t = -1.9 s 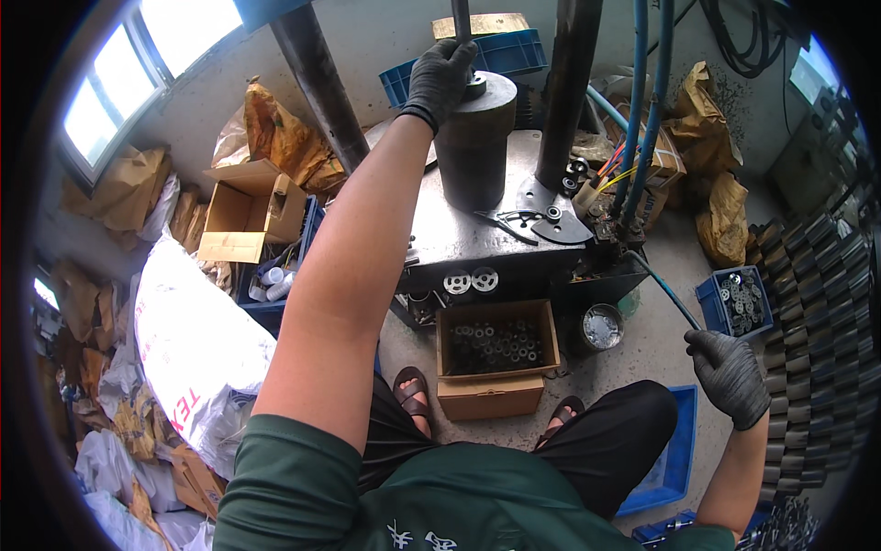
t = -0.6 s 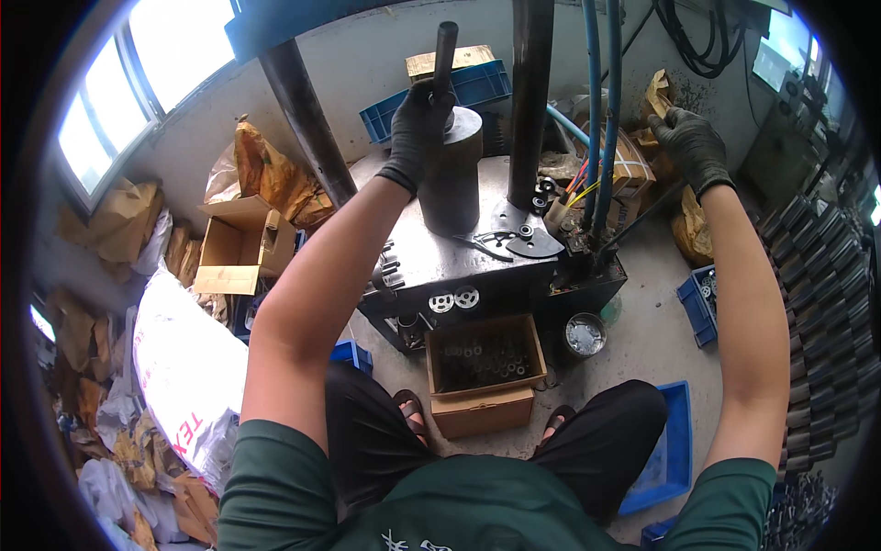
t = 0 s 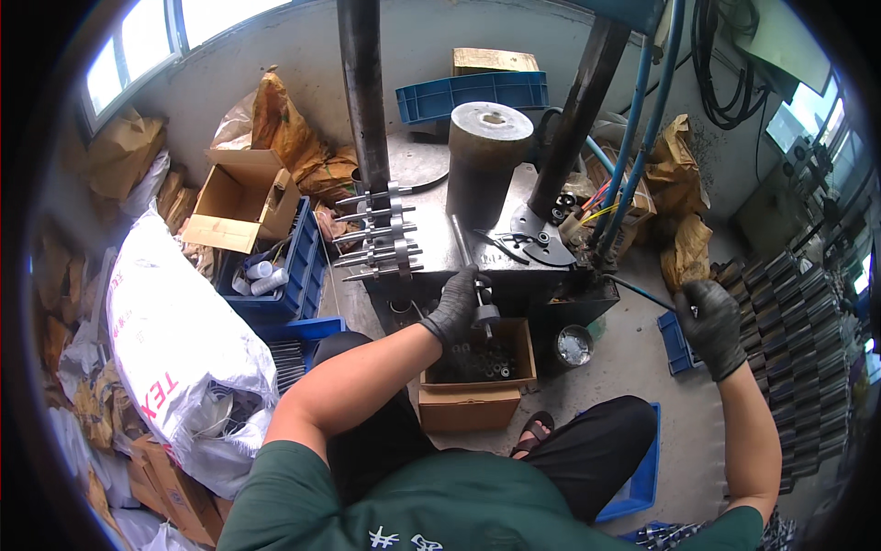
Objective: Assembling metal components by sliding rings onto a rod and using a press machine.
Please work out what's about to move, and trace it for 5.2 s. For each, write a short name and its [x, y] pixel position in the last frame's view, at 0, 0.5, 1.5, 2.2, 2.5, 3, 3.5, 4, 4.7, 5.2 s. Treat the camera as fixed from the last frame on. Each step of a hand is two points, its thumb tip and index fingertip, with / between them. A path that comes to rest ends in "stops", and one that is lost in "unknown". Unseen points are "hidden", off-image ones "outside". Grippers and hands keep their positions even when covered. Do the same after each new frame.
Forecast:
steel shaft with fitted rotor: [483, 307] [490, 322] [479, 299] [375, 183] [371, 176] stops
left hand: [476, 267]/[487, 282] [487, 282]/[492, 291] [491, 310]/[492, 290] [349, 171]/[360, 174] [363, 167]/[379, 166] [345, 178]/[332, 179] [388, 194]/[386, 191] [385, 193]/[384, 190] [317, 365]/[317, 358] [333, 395]/[329, 390]
right hand: [682, 297]/[688, 291] [546, 319]/[547, 306] [526, 311]/[499, 321] [483, 340]/[483, 350] [487, 334]/[480, 341] [479, 340]/[470, 341] [469, 346]/[458, 347] [470, 345]/[460, 348] [559, 327]/[547, 317] [579, 333]/[575, 335]

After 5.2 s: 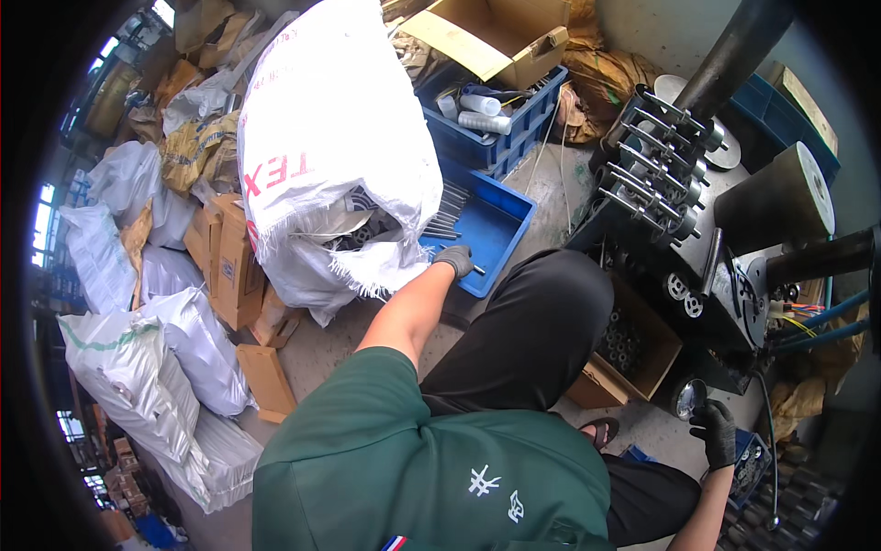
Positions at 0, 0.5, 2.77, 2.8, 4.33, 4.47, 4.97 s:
stepped steel shaft: [461, 262] [465, 260] [737, 243] [736, 244] [745, 283] [744, 275] [741, 309]
left hand: [469, 263]/[467, 256] [489, 267]/[483, 274] [732, 287]/[733, 268] [731, 287]/[732, 269] [722, 316]/[728, 296] [725, 311]/[730, 294] [723, 347]/[729, 333]
right hand: [711, 405]/[704, 400] [695, 418]/[691, 415] [585, 328]/[600, 312] [586, 328]/[601, 311] [629, 265]/[629, 234] [643, 259]/[640, 228] [710, 285]/[703, 259]

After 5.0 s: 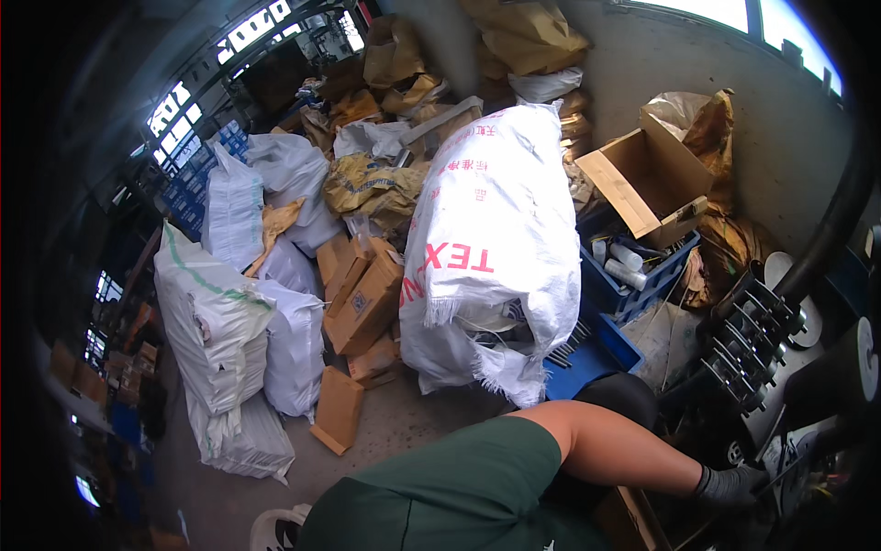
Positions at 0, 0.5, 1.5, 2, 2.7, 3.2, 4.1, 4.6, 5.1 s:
stepped steel shaft: [779, 477] [734, 530] [736, 521] [748, 509] hidden hidden hidden [697, 513] [709, 495]
round perforated metal rotor: hidden [744, 475] [744, 475] [744, 475] [743, 474] [741, 477] [727, 485] [752, 500] [789, 513]
small metal ring: hidden hidden [763, 514] [749, 510] hidden hidden hidden hidden [714, 491]
left hand: [754, 508]/[763, 498] [704, 542]/[713, 539] [710, 535]/[722, 526] [720, 527]/[735, 513] [732, 465]/[721, 456] [723, 471]/[717, 443] [736, 451]/[728, 457] [693, 517]/[703, 513] [691, 521]/[697, 518]
right hand: [761, 455]/[763, 432] [763, 524]/[773, 508] [768, 518]/[768, 501] [755, 510]/[753, 496] [743, 492]/[747, 490] [733, 488]/[732, 485] [716, 483]/[725, 478] [739, 509]/[755, 494] [781, 516]/[794, 506]

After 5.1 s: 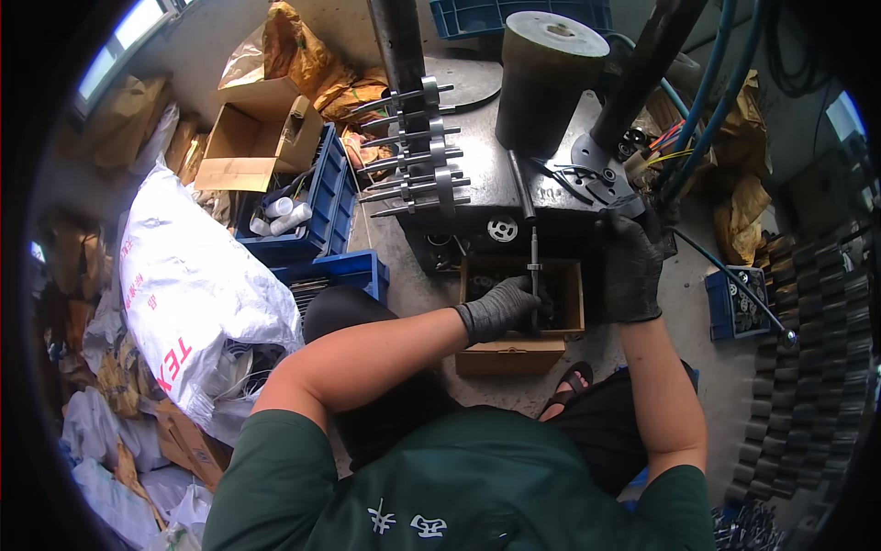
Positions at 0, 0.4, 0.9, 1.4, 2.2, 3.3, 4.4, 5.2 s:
long blue press lever with knob: [734, 280] [734, 280] [734, 280] [734, 280] [746, 275] [749, 250] [709, 290] [712, 288]
dark steel sleeve tube: [522, 185] [522, 185] [522, 185] [522, 180] [522, 97] outside outside outside
stepped steel shaft: [534, 274] [545, 245] [549, 236] [550, 232] [526, 175] outside [553, 2] [559, 3]
round perforated metal rotor: [626, 208] [626, 181] [591, 28] [566, 23] stops
small metal ring: [534, 267] [539, 228] [544, 221] [547, 223] hidden hidden hidden hidden
left hand: [547, 305]/[551, 296] [555, 259]/[559, 262] [554, 242]/[551, 233] [558, 241]/[552, 226] [541, 184]/[540, 146] outside outside outside
right hand: [620, 219]/[627, 197] [624, 197]/[633, 167] [589, 34]/[593, 27] [587, 26]/[593, 18] [770, 284]/[774, 275] [771, 220]/[783, 190] [709, 356]/[717, 363] [719, 350]/[726, 347]

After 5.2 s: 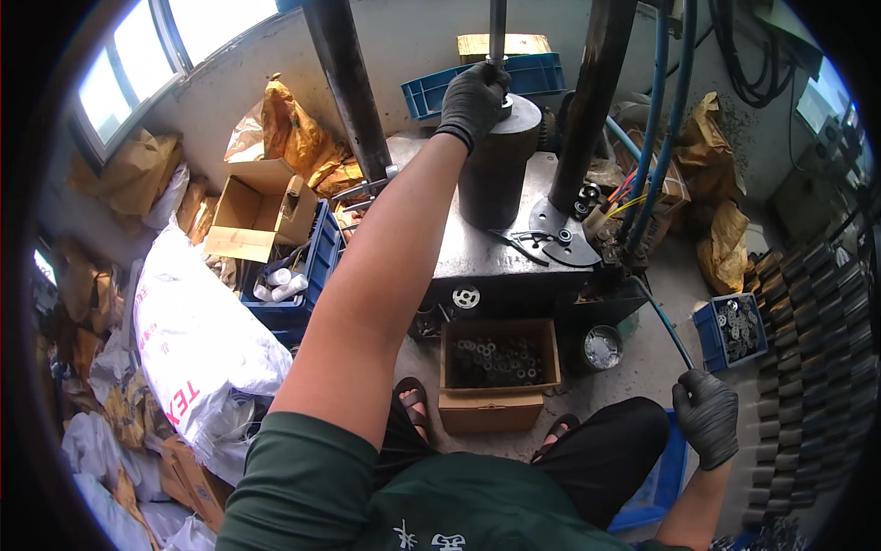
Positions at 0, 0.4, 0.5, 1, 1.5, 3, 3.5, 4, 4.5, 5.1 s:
long blue press lever with knob: [668, 326] [701, 256] [699, 258] [666, 331] [670, 327] [671, 323] [680, 305] [699, 238] [699, 255] [687, 312]
dark steel sleeve tube: [497, 30] [502, 35] [495, 35] [495, 39] [495, 42] [495, 49] [494, 47] [496, 41] [466, 154] [463, 258]
stepped steel shaft: [497, 80] [502, 81] [494, 80] [495, 82] [494, 81] [493, 84] [493, 82] [495, 80] [516, 217] [507, 307]
round perforated metal rotor: [502, 106] [502, 106] [502, 106] [502, 106] [502, 106] [502, 106] [502, 106] [500, 106] [529, 237] [511, 316]
left hand: [503, 75]/[500, 74] [507, 77]/[502, 76] [507, 77]/[501, 75] [506, 76]/[500, 74] [506, 65]/[493, 71] [506, 71]/[501, 79] [502, 72]/[496, 74] [507, 71]/[505, 68] [502, 206]/[518, 197] [499, 280]/[504, 284]
right hand: [682, 385]/[689, 381] [742, 186]/[743, 175] [740, 194]/[741, 181] [677, 408]/[678, 404] [685, 396]/[682, 385] [692, 383]/[686, 373] [725, 307]/[722, 294] [721, 138]/[727, 141] [723, 167]/[731, 171] [587, 346]/[591, 326]

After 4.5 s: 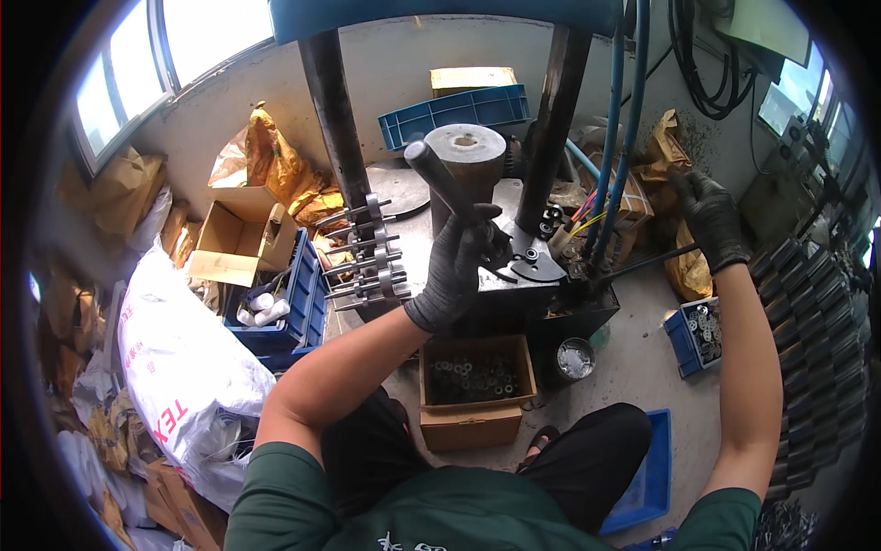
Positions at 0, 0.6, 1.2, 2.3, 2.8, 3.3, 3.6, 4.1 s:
long blue press lever with knob: [658, 259] [655, 313] stops
dark steel sleeve tube: [440, 179] [439, 273] [426, 272] [426, 272] [426, 272] [426, 272] [425, 269] [445, 262]
stepped steel shaft: [485, 234] [481, 322] [482, 344] [397, 250] [361, 230] [381, 245] [352, 220] [354, 225]
round perforated metal rotor: [497, 251] [488, 331] [497, 372] [418, 273] [380, 233] [394, 240] [379, 217] [372, 221]
left hand: [473, 224]/[486, 217] [473, 297]/[477, 301] [494, 339]/[497, 338] [414, 258]/[403, 241] [340, 224]/[347, 222] [387, 239]/[386, 235] [328, 213]/[343, 212] [342, 223]/[349, 222]
right hand: [673, 176]/[682, 179] [556, 346]/[558, 328] [505, 343]/[486, 345] [502, 335]/[483, 347] [478, 338]/[468, 346] [447, 327]/[446, 312] [437, 323]/[429, 306] [466, 303]/[464, 290]

